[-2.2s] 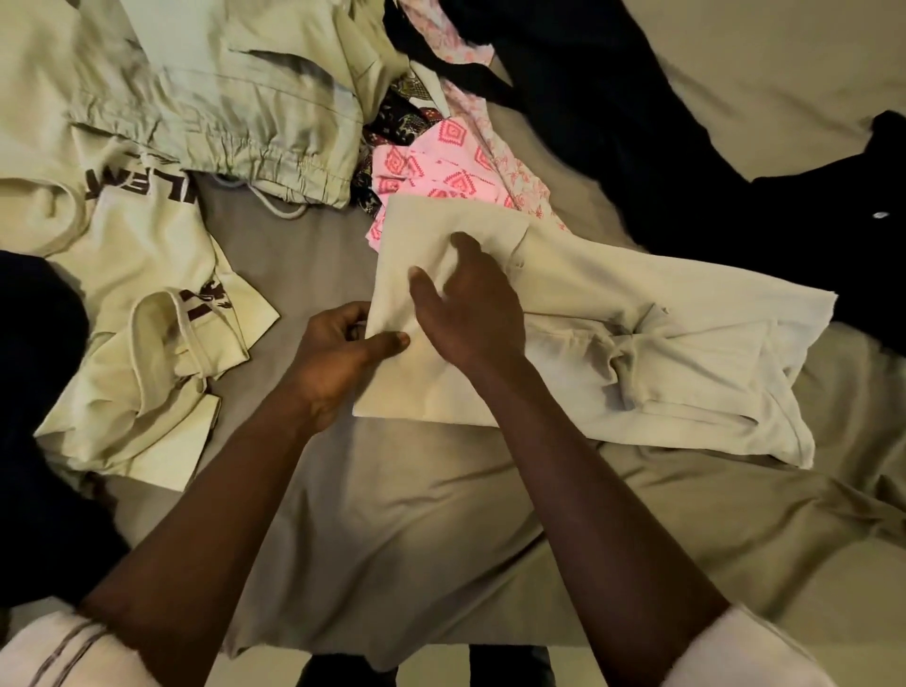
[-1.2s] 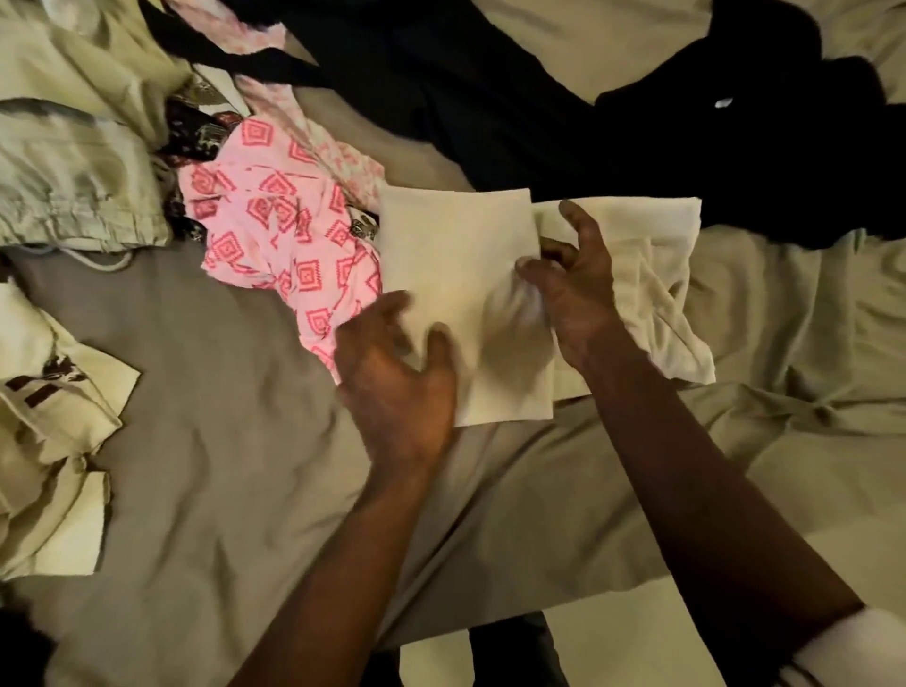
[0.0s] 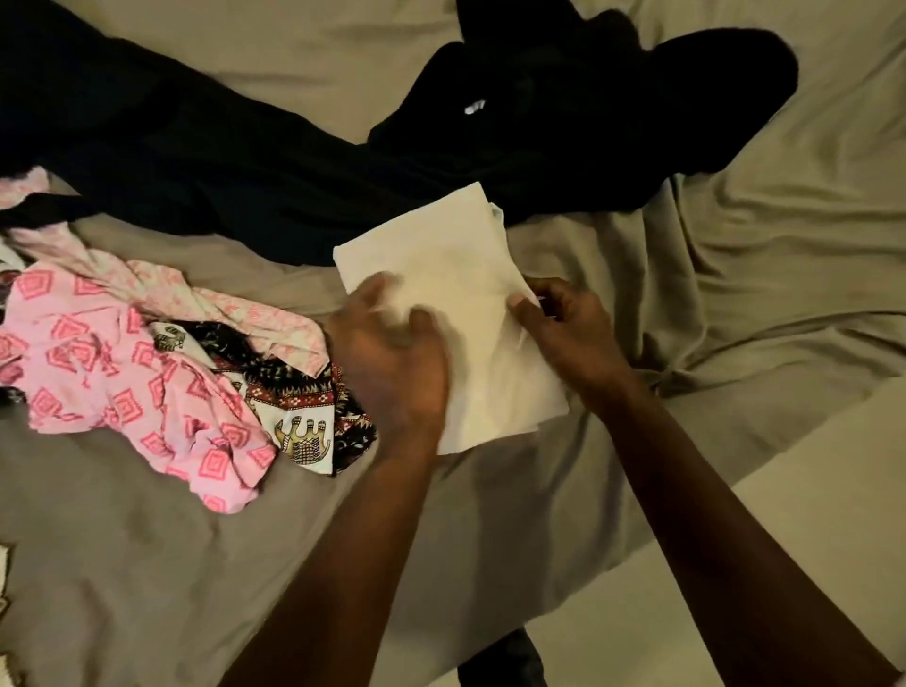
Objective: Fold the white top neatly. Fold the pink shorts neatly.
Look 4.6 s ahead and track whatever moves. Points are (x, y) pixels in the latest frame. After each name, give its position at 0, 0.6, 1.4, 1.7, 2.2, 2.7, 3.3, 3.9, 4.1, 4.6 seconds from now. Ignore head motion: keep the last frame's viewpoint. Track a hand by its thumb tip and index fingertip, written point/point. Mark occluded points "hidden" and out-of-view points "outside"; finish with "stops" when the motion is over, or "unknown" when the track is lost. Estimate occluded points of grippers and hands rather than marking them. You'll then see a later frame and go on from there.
white top: (456, 319) (441, 316) (434, 266) (528, 412) (530, 443) (520, 432) (530, 437) (557, 428) stops
pink diamond-print shorts: (127, 382) (127, 382) (127, 382) (127, 382) (127, 382) (127, 382) (127, 382) (127, 382) (127, 382) (91, 423)
left hand: (422, 307)/(395, 278) (390, 245)/(363, 256) (528, 388)/(474, 260) (613, 515)/(605, 445) (435, 451)/(414, 450) (493, 504)/(469, 536) (412, 440)/(423, 469) (255, 489)/(245, 485) (199, 486)/(144, 467) (29, 481)/(46, 484)
right hand: (516, 293)/(514, 281) (515, 319)/(537, 307) (587, 327)/(483, 336) (691, 403)/(604, 392) (532, 416)/(531, 387) (575, 392)/(580, 359) (586, 320)/(595, 325) (394, 355)/(397, 343) (224, 426)/(207, 394) (19, 499)/(35, 435)

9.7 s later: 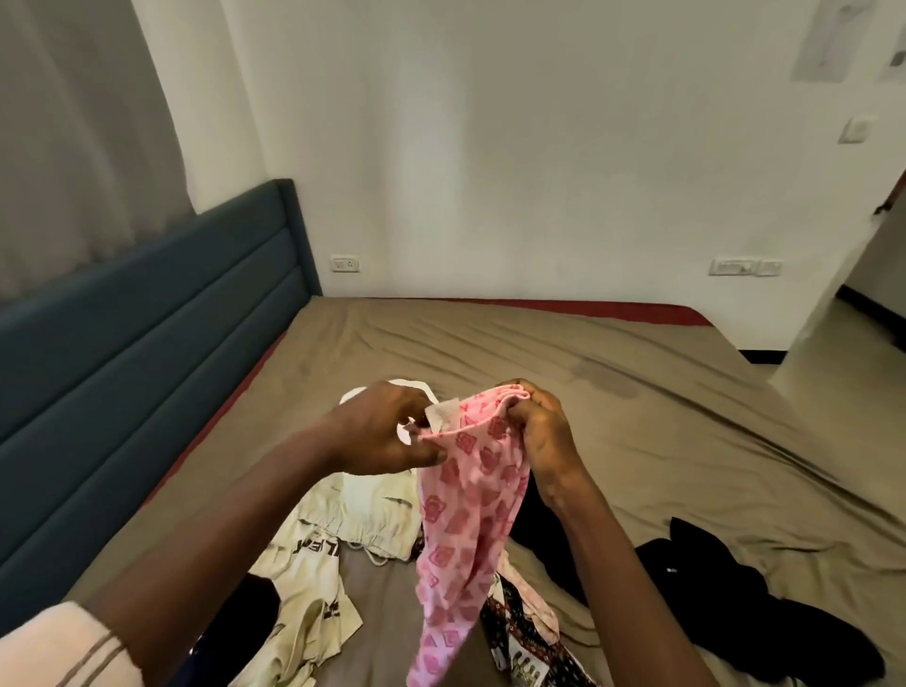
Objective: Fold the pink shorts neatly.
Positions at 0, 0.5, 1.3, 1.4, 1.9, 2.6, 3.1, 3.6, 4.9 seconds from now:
pink diamond-print shorts: (467, 510) (438, 490) (437, 468) (448, 468) (423, 515) (357, 387) (391, 613) (389, 632) (400, 633)
left hand: (444, 451)/(433, 436) (452, 403)/(454, 360) (371, 513)/(396, 519) (381, 541)/(399, 519) (331, 478)/(339, 445) (253, 368)/(261, 364) (340, 677)/(347, 662) outside/(330, 686) (361, 617)/(388, 600)
right hand: (503, 415)/(487, 407) (492, 380)/(487, 347) (429, 305)/(441, 351) (446, 294)/(458, 346) (497, 308)/(514, 362) (470, 384)/(466, 361) outside outside (414, 540)/(385, 560)

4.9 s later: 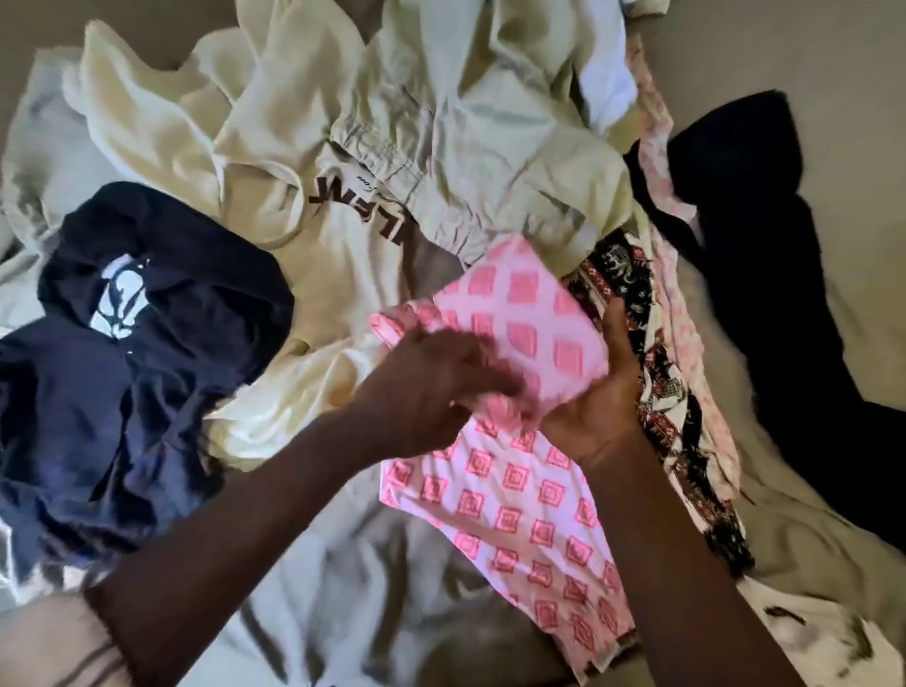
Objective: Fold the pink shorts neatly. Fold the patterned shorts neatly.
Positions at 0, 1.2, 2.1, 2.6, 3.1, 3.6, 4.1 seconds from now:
pink diamond-print shorts: (517, 439) (530, 434) (564, 502) (590, 559) (596, 562) outside outside
left hand: (456, 403)/(508, 385) (397, 374)/(387, 355) (582, 577)/(609, 520) (636, 623)/(616, 574) (593, 528)/(596, 516) outside outside
right hand: (601, 302)/(512, 305) (478, 462)/(470, 446) (610, 494)/(569, 500) (678, 619)/(652, 612) (631, 624)/(643, 593) outside outside

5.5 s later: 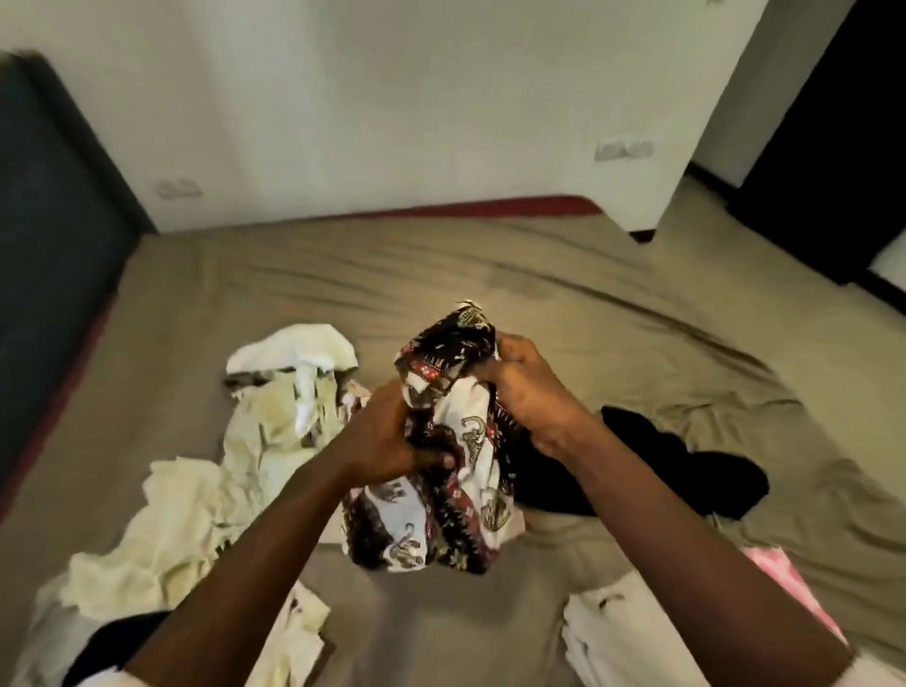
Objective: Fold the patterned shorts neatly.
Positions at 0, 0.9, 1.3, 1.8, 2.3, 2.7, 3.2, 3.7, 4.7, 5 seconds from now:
elephant-patterned shorts: (446, 446) (476, 508) (516, 492) (453, 413) (447, 539) (445, 610) (452, 622) (444, 620) (495, 465) (489, 550)
left hand: (462, 460)/(456, 398) (576, 231)/(482, 221) (721, 251)/(717, 165) unknown
right hand: (464, 377)/(446, 370) (569, 348)/(541, 288) (667, 188)/(533, 255) (618, 274)/(599, 295) (523, 364)/(509, 365) (466, 469)/(471, 477) (450, 456)/(439, 448) (501, 422)/(482, 434) outside (590, 154)/(578, 290)

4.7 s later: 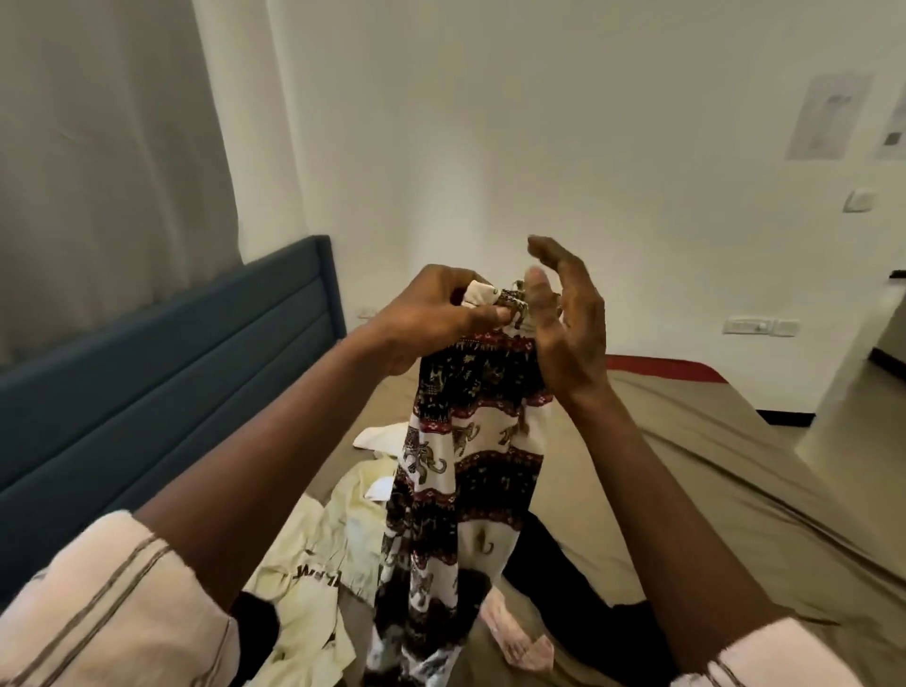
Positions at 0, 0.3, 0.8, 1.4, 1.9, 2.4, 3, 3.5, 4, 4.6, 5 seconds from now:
elephant-patterned shorts: (460, 475) (446, 531) (454, 539) (422, 448) (445, 462) (358, 434) (366, 518) (399, 667) (390, 669) (383, 655) (385, 654)
left hand: (502, 314)/(497, 314) (479, 363)/(459, 357) (414, 534)/(433, 548) (343, 399)/(343, 374) (345, 408)/(344, 415) (278, 363)/(280, 369) (306, 559)/(308, 569) outside outside outside outside
right hand: (531, 270)/(525, 251) (490, 316)/(497, 373) (458, 310)/(494, 368) (580, 278)/(599, 339) (556, 286)/(584, 334) (445, 367)/(462, 347) (519, 539)/(511, 546) outside outside (419, 615)/(434, 608) (417, 614)/(423, 623)

